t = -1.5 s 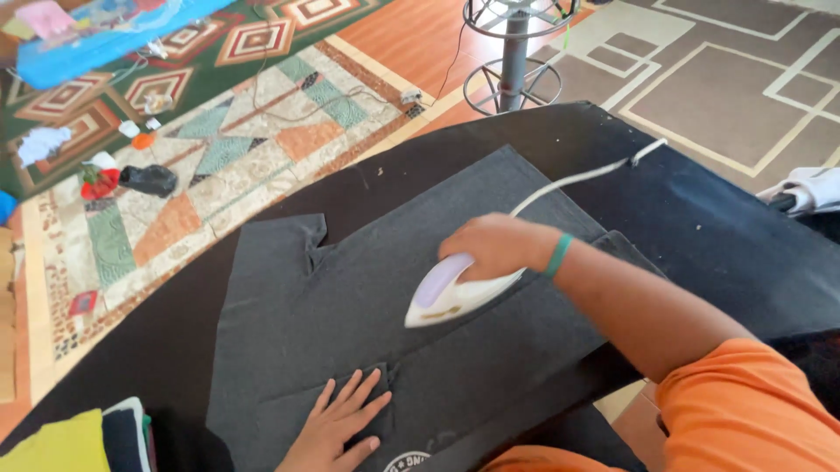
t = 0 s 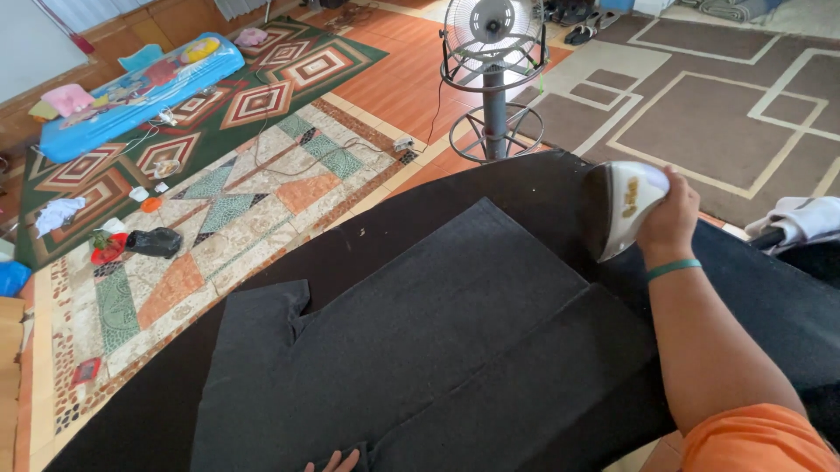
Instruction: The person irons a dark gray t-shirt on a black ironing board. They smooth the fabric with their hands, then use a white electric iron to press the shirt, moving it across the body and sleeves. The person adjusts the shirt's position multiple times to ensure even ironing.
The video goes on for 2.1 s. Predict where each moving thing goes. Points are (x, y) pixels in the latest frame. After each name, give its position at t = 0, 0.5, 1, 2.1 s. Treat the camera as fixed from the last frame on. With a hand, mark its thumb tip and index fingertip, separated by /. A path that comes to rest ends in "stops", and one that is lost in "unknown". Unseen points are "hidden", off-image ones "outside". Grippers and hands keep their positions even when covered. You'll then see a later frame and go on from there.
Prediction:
white electric iron: (625, 207) (637, 196) (603, 217) (603, 217)
right hand: (671, 168)/(654, 182) (703, 177)/(673, 179) (658, 227)/(664, 203) (486, 272)/(486, 232)

